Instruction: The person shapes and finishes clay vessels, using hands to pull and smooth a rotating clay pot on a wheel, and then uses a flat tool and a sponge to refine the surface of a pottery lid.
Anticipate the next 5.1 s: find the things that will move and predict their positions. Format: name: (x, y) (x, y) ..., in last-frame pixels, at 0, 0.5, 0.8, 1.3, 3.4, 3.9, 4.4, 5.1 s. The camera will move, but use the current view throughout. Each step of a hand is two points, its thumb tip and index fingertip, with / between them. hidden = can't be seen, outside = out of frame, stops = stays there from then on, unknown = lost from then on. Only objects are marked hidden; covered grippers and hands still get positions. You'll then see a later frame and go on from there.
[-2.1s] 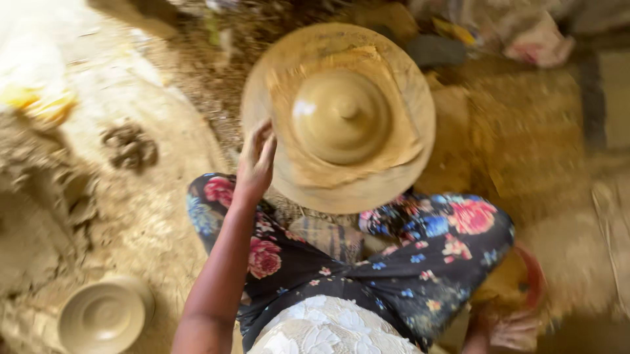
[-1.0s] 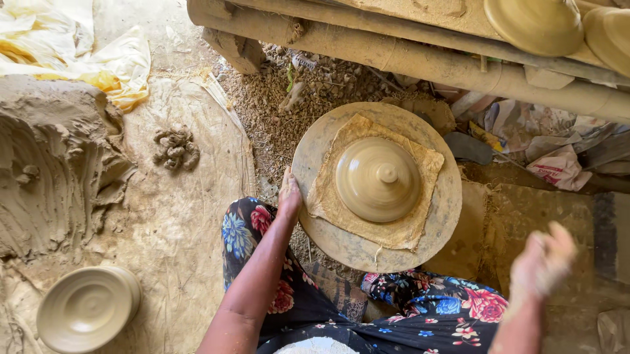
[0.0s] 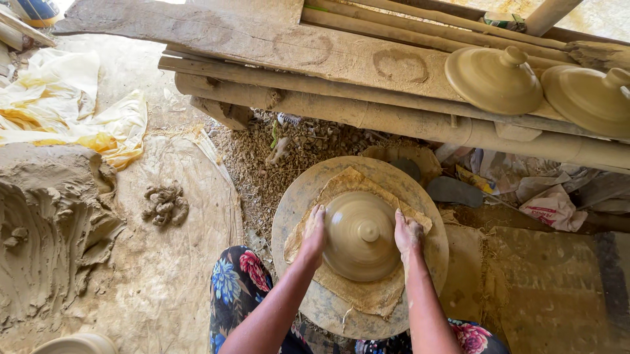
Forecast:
smooth clay lid with knob: (361, 235) (362, 239) (360, 167) (393, 58) hidden hidden hidden (342, 98)
unfinished dish-shaped clay lid: (67, 347) hidden hidden hidden outside (51, 352) outside outside
left hand: (320, 210)/(316, 205) (336, 198)/(326, 186) (367, 129)/(390, 106) outside (149, 331)/(116, 328) (138, 335)/(108, 326) outside/(53, 339) (247, 278)/(251, 258)
right hand: (399, 210)/(398, 224) (409, 225)/(400, 224) (422, 185)/(407, 184) (435, 83)/(428, 83) unknown

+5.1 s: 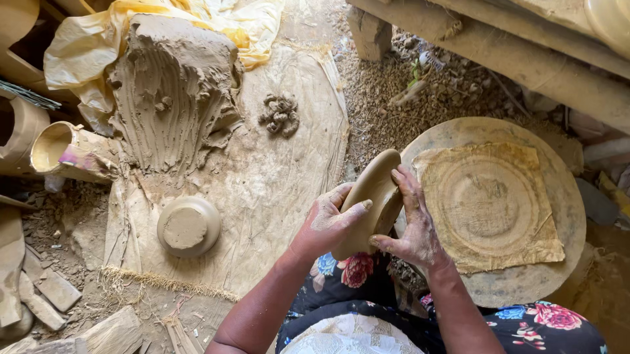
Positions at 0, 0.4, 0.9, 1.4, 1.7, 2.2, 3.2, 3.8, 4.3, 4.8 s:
unfinished dish-shaped clay lid: (368, 204) (370, 205) (376, 213) (374, 211) (372, 212) (383, 212) (378, 212) (372, 216) (370, 214) (382, 211)
strip of scrap clay: hidden hidden hidden (401, 200) (399, 201) (405, 226) (413, 210) (399, 238) (408, 202) (423, 212)
left hand: (365, 205)/(367, 188) (359, 204)/(381, 200) (366, 223)/(381, 212) (368, 217)/(381, 201) (366, 219)/(380, 199) (370, 233)/(372, 186) (374, 232)/(379, 199) (369, 229)/(386, 214) (363, 229)/(377, 220) (375, 256)/(379, 210)
right hand: (370, 240)/(398, 169) (371, 245)/(396, 175) (386, 219)/(397, 189) (376, 231)/(399, 178) (380, 237)/(401, 182) (391, 229)/(406, 175) (382, 219)/(403, 185) (380, 222)/(400, 183) (381, 233)/(393, 189) (405, 216)/(393, 206)

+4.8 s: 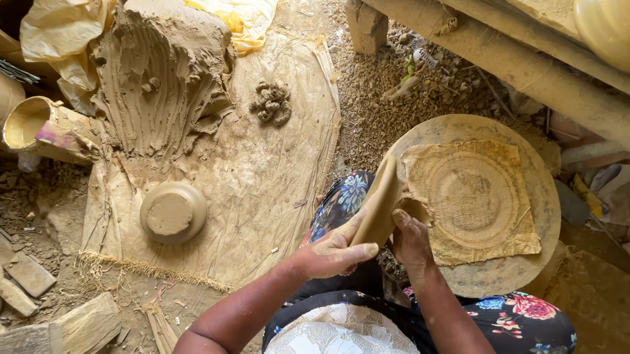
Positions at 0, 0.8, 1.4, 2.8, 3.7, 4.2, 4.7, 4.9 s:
unfinished dish-shaped clay lid: (377, 206) (370, 213) (384, 211) (373, 209) (374, 210) (371, 210) (360, 223) (358, 216)
strip of scrap clay: (415, 209) (410, 209) (425, 224) (398, 252) (428, 221) (408, 245) (447, 176) (396, 104)
left hand: (371, 250)/(374, 206) (365, 230)/(378, 226) (371, 242)/(373, 191) (364, 227)/(379, 198) (372, 239)/(377, 210) (371, 233)/(377, 230) (349, 260)/(360, 226) (344, 258)/(359, 225)
right hand: (399, 212)/(386, 202) (384, 234)/(392, 200) (392, 220)/(387, 203) (376, 239)/(384, 207) (393, 211)/(396, 188) (368, 236)/(401, 182) (415, 159)/(417, 152) (368, 98)/(381, 90)

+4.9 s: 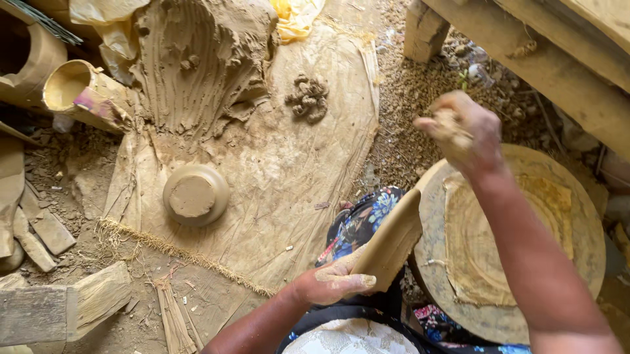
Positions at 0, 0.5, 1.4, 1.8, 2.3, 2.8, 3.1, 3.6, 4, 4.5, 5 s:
unfinished dish-shaped clay lid: (390, 241) (363, 235) (403, 232) (432, 236) (462, 236) (470, 265) (464, 262) (470, 259) (471, 255) (474, 288) (476, 277)
left hand: (371, 283)/(388, 249) (331, 245)/(367, 234) (361, 248)/(404, 231) (384, 251)/(431, 234) (432, 294)/(470, 265) (389, 236)/(443, 234) (393, 242)/(448, 239) (413, 259)/(465, 250) (437, 281)/(475, 267) (399, 244)/(451, 243) (410, 252)/(466, 249)
right hand: (419, 119)/(435, 112) (420, 108)/(413, 88) (432, 256)/(443, 236) (448, 272)/(469, 245) (502, 276)/(514, 252) (499, 335)/(527, 282) (496, 315)/(520, 276) (490, 309)/(523, 265) (513, 299)/(534, 266) outside/(539, 294) (504, 329)/(535, 280)

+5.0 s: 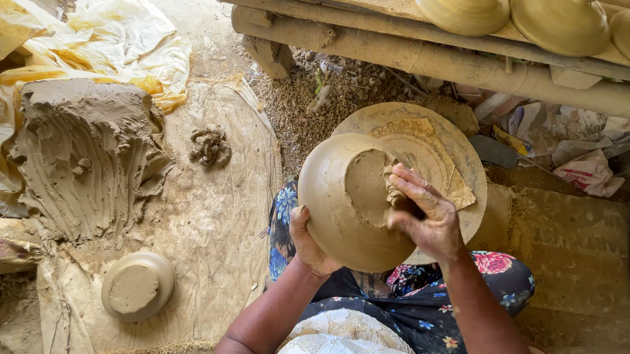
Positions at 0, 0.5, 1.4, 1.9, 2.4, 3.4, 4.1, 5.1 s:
unfinished dish-shaped clay lid: (358, 203) (356, 194) (369, 208) (363, 199) (363, 197) (367, 205) (366, 197) (372, 206)
left hand: (305, 210)/(347, 187) (315, 214)/(355, 188) (301, 208)/(343, 188) (306, 206)/(347, 184) (313, 214)/(355, 187) (305, 213)/(349, 189) (317, 222)/(363, 191) (307, 212)/(354, 191)
right hand: (390, 227)/(394, 182) (389, 203)/(398, 172) (397, 230)/(399, 189) (400, 210)/(403, 179) (403, 205)/(408, 178) (399, 218)/(401, 183) (396, 210)/(407, 175) (398, 233)/(404, 189)

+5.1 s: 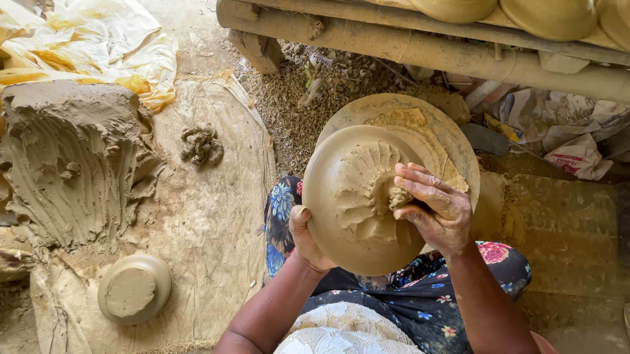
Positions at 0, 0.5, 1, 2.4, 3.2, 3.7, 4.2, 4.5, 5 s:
unfinished dish-shaped clay lid: (366, 200) (359, 193) (357, 191) (359, 198) (366, 195) (366, 203) (369, 203) (371, 200) (365, 206)
left hand: (302, 209)/(348, 185) (305, 209)/(346, 177) (308, 218)/(353, 184) (315, 208)/(358, 187) (313, 204)/(364, 191) (346, 221)/(380, 202) (343, 207)/(382, 194) (367, 226)/(395, 207) (338, 208)/(383, 195)
right hand: (393, 225)/(397, 181) (394, 211)/(396, 175) (389, 221)/(400, 176) (391, 221)/(397, 177) (403, 204)/(403, 174) (381, 202)/(390, 175) (389, 200)/(398, 168) (398, 190)/(405, 164) (386, 199)/(396, 166)

